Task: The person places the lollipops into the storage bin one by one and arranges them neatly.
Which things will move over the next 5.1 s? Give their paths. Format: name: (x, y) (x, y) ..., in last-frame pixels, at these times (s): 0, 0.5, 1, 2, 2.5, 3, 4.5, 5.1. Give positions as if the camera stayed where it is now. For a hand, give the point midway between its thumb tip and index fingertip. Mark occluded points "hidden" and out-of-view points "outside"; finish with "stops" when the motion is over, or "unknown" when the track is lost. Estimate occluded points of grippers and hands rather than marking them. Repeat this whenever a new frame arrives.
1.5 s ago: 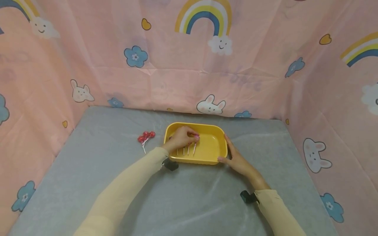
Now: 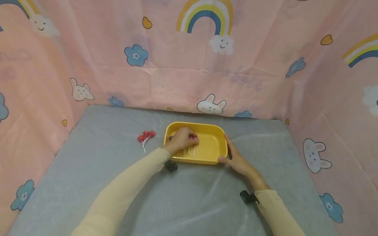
left hand: (203, 139) (203, 140) (203, 139) (203, 139) (203, 139) (202, 138) (188, 123) (167, 121)

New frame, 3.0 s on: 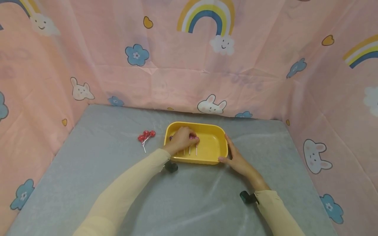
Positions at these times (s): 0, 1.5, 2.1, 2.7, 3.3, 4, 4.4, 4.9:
left hand: (203, 139) (189, 123) (167, 121) (154, 124) (149, 129) (149, 133) (149, 136) (149, 137)

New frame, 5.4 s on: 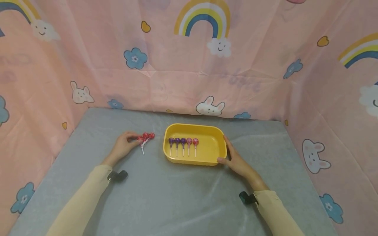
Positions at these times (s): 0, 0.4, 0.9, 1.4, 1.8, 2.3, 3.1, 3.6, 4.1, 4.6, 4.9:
red lollipop: (141, 140) (139, 138) (138, 135) (141, 133) (144, 131) (148, 129) (160, 127) (168, 127) (172, 127) (178, 127) (182, 128)
left hand: (147, 139) (146, 137) (145, 133) (147, 130) (150, 129) (155, 127) (167, 125) (175, 125) (180, 125) (185, 125) (189, 126)

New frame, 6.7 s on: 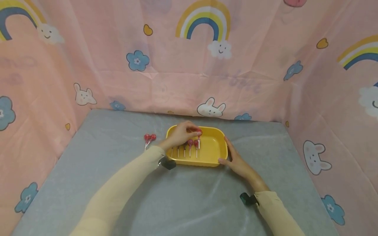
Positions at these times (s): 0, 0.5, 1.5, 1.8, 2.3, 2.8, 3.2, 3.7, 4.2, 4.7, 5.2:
red lollipop: (199, 133) (202, 136) (204, 139) (204, 139) (204, 141) stops
left hand: (206, 132) (210, 134) (211, 138) (211, 139) (211, 141) stops

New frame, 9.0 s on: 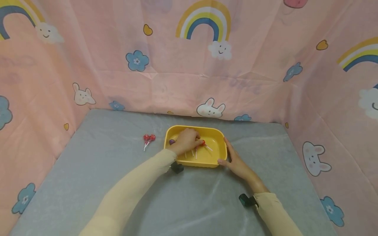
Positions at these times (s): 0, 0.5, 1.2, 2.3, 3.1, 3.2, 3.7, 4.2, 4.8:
left hand: (207, 142) (209, 142) (210, 144) (209, 144) (210, 143) (210, 143) (210, 144) (204, 140) (198, 142)

